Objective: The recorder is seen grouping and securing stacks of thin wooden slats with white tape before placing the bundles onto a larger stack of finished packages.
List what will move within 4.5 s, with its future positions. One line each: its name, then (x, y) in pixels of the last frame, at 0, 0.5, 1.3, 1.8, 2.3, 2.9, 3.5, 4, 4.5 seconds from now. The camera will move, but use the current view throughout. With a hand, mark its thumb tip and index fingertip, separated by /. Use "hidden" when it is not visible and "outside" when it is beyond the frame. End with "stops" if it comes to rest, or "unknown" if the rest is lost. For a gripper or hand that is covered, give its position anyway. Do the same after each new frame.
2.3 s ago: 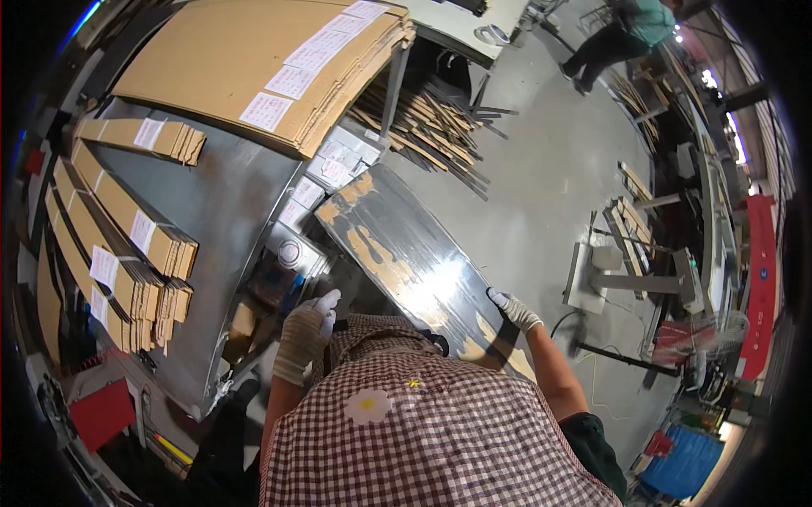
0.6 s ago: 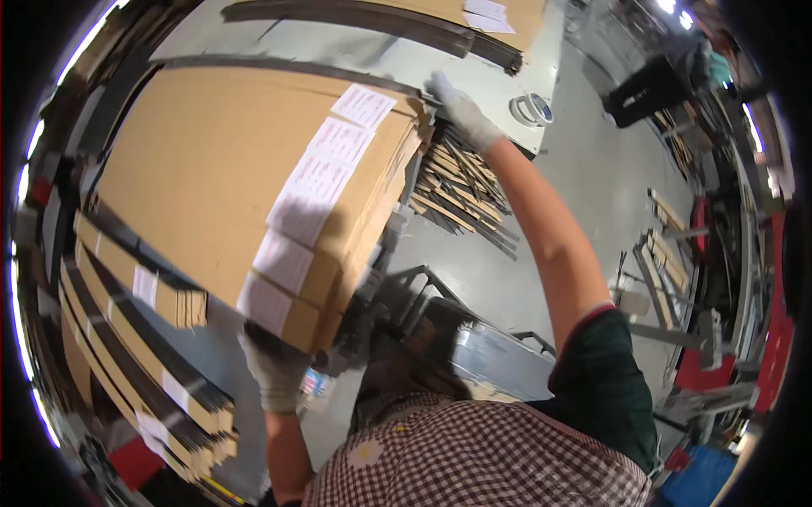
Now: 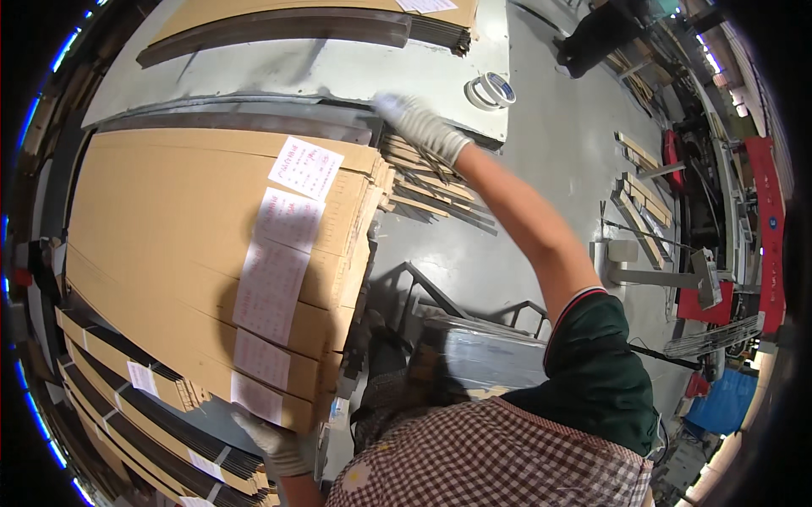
white tape roll: (499, 89) (527, 84) hidden hidden hidden hidden (407, 353) (378, 415) (373, 379)
labelled stack of long slats: (178, 361) (186, 370) (179, 345) (188, 364) (201, 376) (217, 366) (280, 388) (267, 391) (249, 412)
left hand: (229, 407)/(244, 376) (242, 399)/(256, 371) (283, 364)/(265, 349) (259, 396)/(232, 386) (275, 358)/(260, 350) (299, 350)/(280, 347) (357, 381)/(326, 375) (333, 385)/(318, 367) (161, 371)/(149, 395)
right hand: (387, 93)/(388, 96) (517, 104)/(522, 102) (404, 311)/(404, 305) (372, 329)/(368, 317) (327, 346)/(322, 331) (363, 329)/(352, 334) (411, 379)/(401, 349) (382, 427)/(371, 414) (380, 402)/(362, 390)

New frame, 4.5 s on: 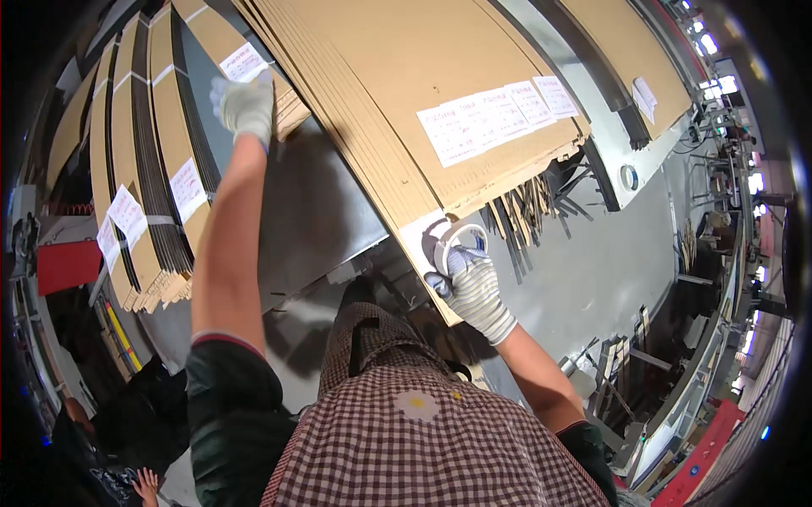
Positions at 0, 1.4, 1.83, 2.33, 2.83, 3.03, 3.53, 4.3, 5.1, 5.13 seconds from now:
white tape roll: (462, 247) (474, 263) (467, 272) (465, 276) (451, 300) (515, 219) (493, 233) (458, 264) (511, 315) (511, 315)
labelled stack of long slats: (365, 158) (402, 180) (402, 180) (402, 180) (402, 180) (402, 180) (402, 180) (402, 180) (420, 240) (425, 251)
narrow taped slat bundle: (236, 61) (310, 117) stops
left hand: (273, 75)/(220, 84) (454, 294)/(454, 256) (436, 299)/(437, 276) (434, 301)/(432, 284) (402, 315)/(398, 308) (380, 280)/(380, 278) (434, 258)/(443, 254) (446, 276)/(438, 258) (439, 311)/(428, 294) (444, 337)/(437, 319)
right hand: (433, 276)/(438, 250) (450, 300)/(445, 275) (451, 314)/(444, 290) (450, 316)/(443, 294) (442, 325)/(452, 312) (504, 229)/(502, 225) (481, 231)/(483, 221) (447, 285)/(469, 233) (505, 315)/(497, 307) (519, 334)/(510, 327)

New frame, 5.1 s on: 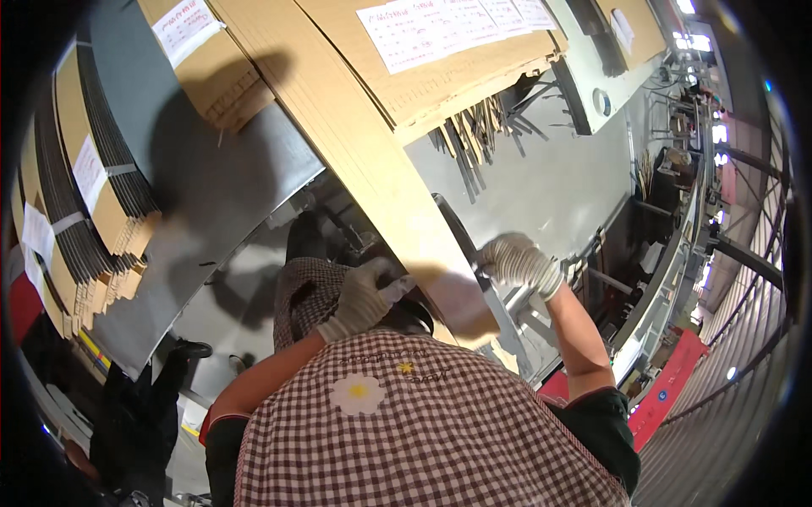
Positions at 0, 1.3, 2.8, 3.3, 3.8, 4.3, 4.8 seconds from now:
white tape roll: (480, 250) hidden hidden (432, 190) (454, 175) (364, 244) (462, 167)
labelled stack of long slats: (374, 184) (386, 193) (424, 238) (418, 243) (413, 217) (418, 226) (437, 246)
left hand: (406, 282)/(395, 261) (386, 178)/(386, 167) (410, 199)/(382, 176) (347, 233)/(343, 235) (381, 198)/(380, 191) (370, 218)/(368, 202) (406, 208)/(408, 168)
right hand: (490, 270)/(479, 262) (377, 225)/(393, 184) (459, 225)/(436, 202) (422, 205)/(414, 183) (380, 222)/(401, 179) (383, 208)/(399, 171) (439, 176)/(438, 170)

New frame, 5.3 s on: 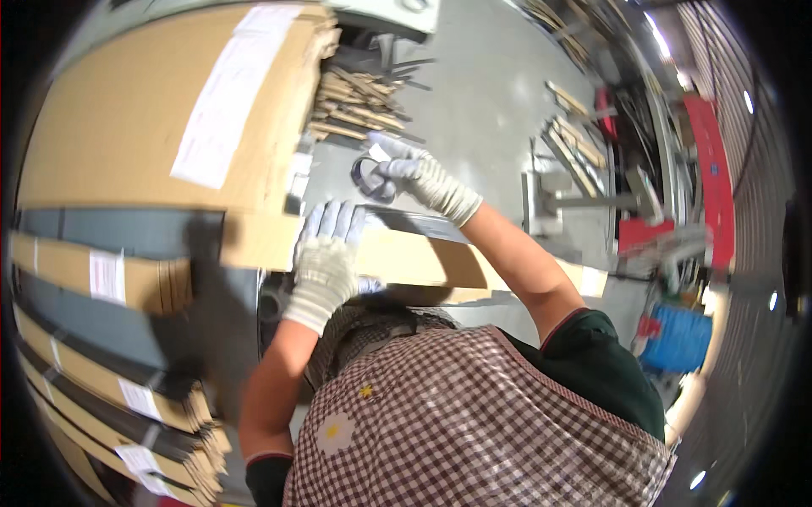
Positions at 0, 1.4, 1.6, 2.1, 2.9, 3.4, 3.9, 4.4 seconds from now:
white tape roll: (374, 177) hidden hidden hidden (452, 288) (411, 320) (366, 313) (366, 308)
labelled stack of long slats: (400, 257) (570, 245) (566, 251) (601, 236) (281, 281) (217, 380) (327, 364) (343, 361)
left hand: (378, 281)/(357, 207) (460, 310)/(448, 256) (475, 318)/(470, 264) (488, 325)/(472, 262) (324, 324)/(304, 300) (287, 379)/(270, 348) (310, 368)/(304, 344) (305, 373)/(313, 347)
right hand: (380, 164)/(363, 139) (601, 258)/(585, 236) (607, 248)/(594, 228) (655, 217)/(645, 187) (427, 384)/(416, 296) (408, 425)/(375, 348) (373, 387)/(337, 338) (379, 368)/(340, 336)

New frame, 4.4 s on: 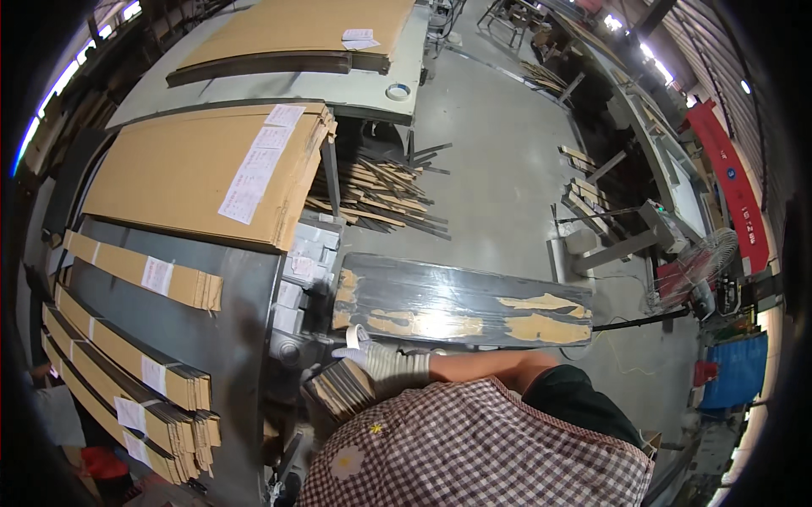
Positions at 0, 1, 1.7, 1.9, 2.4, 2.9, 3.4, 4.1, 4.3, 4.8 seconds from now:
white tape roll: (357, 337) (347, 339) hidden hidden hidden (335, 355) (468, 263) stops
labelled stack of long slats: (340, 390) (332, 386) (470, 296) (456, 323) (296, 274) (132, 370) stops
left hand: (302, 393)/(314, 375) (316, 387)/(322, 373) (428, 379)/(419, 357) (448, 367)/(435, 340) (158, 347)/(177, 274) (260, 390)/(256, 373) (322, 372)/(325, 368) (329, 399)/(333, 396) (336, 391)/(336, 392) (337, 402)/(339, 402)
right hand: (369, 395)/(332, 358) (350, 398)/(324, 358) (753, 119)/(744, 96) (747, 150)/(737, 127) (643, 248)/(613, 203) (331, 377)/(315, 359) (447, 266)/(447, 256) stops

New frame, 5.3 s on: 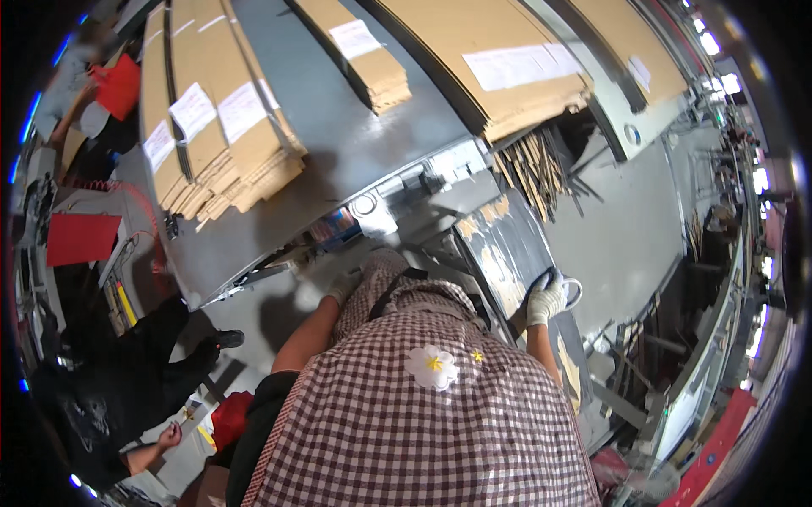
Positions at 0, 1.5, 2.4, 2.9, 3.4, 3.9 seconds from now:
narrow taped slat bundle: (355, 42) (355, 42) (355, 42) (355, 42) (355, 42) (348, 24)
left hand: (362, 272)/(361, 270) (345, 265)/(343, 261) (344, 262)/(344, 259) (356, 262)/(355, 260) (374, 256)/(376, 250) (388, 70)/(345, 53)
right hand: (545, 275)/(552, 268) (543, 276)/(549, 271) (540, 274)/(547, 269) (547, 282)/(551, 278) (544, 282)/(551, 276) (535, 306)/(536, 310)

